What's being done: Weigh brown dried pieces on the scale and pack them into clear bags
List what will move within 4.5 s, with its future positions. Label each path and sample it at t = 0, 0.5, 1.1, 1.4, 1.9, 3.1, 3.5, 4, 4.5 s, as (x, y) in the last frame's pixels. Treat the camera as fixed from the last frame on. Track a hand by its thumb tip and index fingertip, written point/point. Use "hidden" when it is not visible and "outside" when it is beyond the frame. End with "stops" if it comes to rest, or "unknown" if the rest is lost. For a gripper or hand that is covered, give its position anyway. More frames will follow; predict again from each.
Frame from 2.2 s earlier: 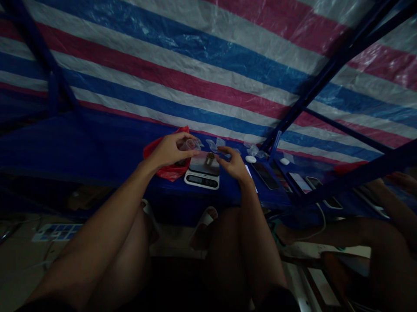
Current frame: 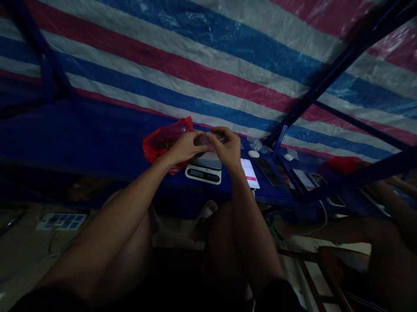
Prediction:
clear zip bag of brown pieces: (201, 141) (199, 140) (209, 116) (213, 128) (200, 137) stops
small clear plastic pouch: (210, 139) (211, 140) (215, 154) stops
left hand: (215, 148)/(210, 141) (210, 147)/(208, 137) (219, 120)/(213, 114) (218, 131)/(213, 123) (218, 134)/(218, 125) (177, 158)/(182, 156) (175, 152)/(181, 155) (195, 143)/(200, 143) (216, 146)/(222, 146)
right hand: (205, 134)/(209, 131) (211, 145)/(214, 131) (210, 157)/(208, 146) (208, 158)/(206, 148) (209, 158)/(205, 148) (211, 145)/(211, 143) (212, 146)/(211, 145) (214, 144)/(212, 144) (222, 143)/(219, 143)

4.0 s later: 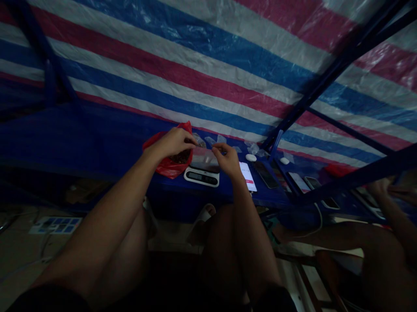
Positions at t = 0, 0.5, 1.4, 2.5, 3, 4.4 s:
left hand: (194, 147)/(199, 146) (214, 150)/(220, 149) (207, 144)/(210, 143) (184, 161)/(190, 159) (183, 159)/(189, 159) (204, 149)/(208, 146)

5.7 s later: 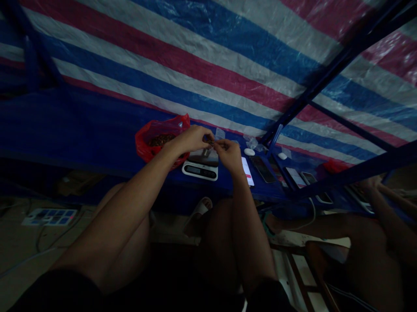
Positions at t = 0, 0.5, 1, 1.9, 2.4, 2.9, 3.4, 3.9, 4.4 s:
left hand: (208, 145)/(214, 141) (208, 146)/(215, 143) (209, 148)/(214, 146) (198, 148)/(200, 150) (203, 131)/(203, 136) (179, 153)/(182, 152) (172, 148)/(177, 148) (202, 138)/(208, 138) (209, 146)/(215, 146)

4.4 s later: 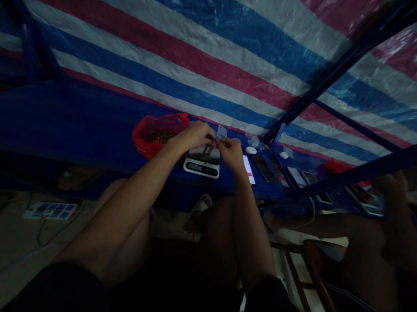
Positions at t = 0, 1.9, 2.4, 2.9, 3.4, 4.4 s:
left hand: (211, 143)/(218, 143) (179, 150)/(180, 148) (177, 150)/(183, 151) (191, 138)/(194, 138) (211, 142)/(216, 142) (211, 140)/(216, 140)

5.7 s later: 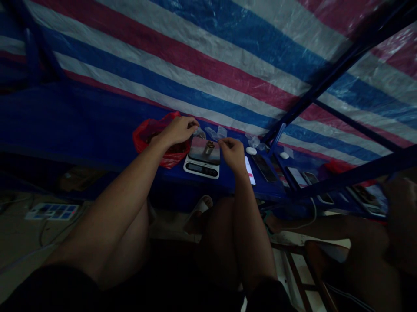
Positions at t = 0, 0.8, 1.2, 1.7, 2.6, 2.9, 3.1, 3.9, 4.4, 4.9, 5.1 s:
clear zip bag of brown pieces: (199, 133) (198, 129) (199, 117) (193, 128) (200, 139) (201, 140) (200, 141) (195, 130) (195, 130) (197, 135) (201, 139)
small clear plastic pouch: (209, 148) (211, 146) (211, 147) (211, 147) (212, 141) (212, 143) (212, 144) (207, 129) (214, 129) (212, 132) hidden
left hand: (196, 127)/(200, 127) (194, 132)/(193, 131) (195, 109)/(194, 109) (199, 134)/(198, 126) (201, 145)/(209, 131) (202, 146)/(210, 132) (202, 147)/(210, 133) (204, 136)/(205, 122) (197, 118)/(200, 112) (206, 116)/(208, 121) (206, 118)/(213, 120)
right hand: (219, 141)/(216, 143) (222, 142)/(218, 142) (219, 145)/(216, 143) (207, 150)/(209, 144) (209, 145)/(210, 136) (208, 147)/(208, 137) (207, 148)/(207, 139) (202, 124)/(205, 124) (210, 132)/(215, 125) (211, 134)/(213, 133) (209, 129)/(209, 132)

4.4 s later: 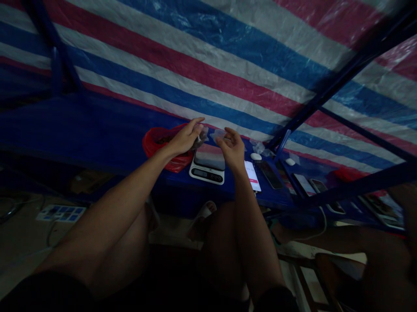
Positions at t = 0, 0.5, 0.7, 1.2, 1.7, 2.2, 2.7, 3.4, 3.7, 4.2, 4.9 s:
clear zip bag of brown pieces: (201, 137) (203, 142) (207, 146) (207, 146) (208, 145) (208, 146) (209, 148) (204, 146) (203, 149) (203, 143) (207, 131)
left hand: (204, 125)/(206, 120) (212, 124)/(214, 128) (212, 126)/(219, 127) (217, 141)/(215, 141) (212, 133)/(209, 134) (213, 134)/(210, 137) (217, 137)/(214, 141) (212, 136)/(209, 139) (212, 142)/(210, 141) (194, 139)/(190, 145) (170, 129)/(168, 124)
right hand: (215, 139)/(220, 131) (217, 140)/(218, 139) (215, 136)/(214, 139) (218, 136)/(217, 141) (218, 137)/(218, 141) (217, 136)/(217, 142) (216, 137)/(216, 142) (214, 139)/(215, 145) (210, 140)/(211, 145) (214, 136)/(214, 143) (189, 149)/(183, 148)

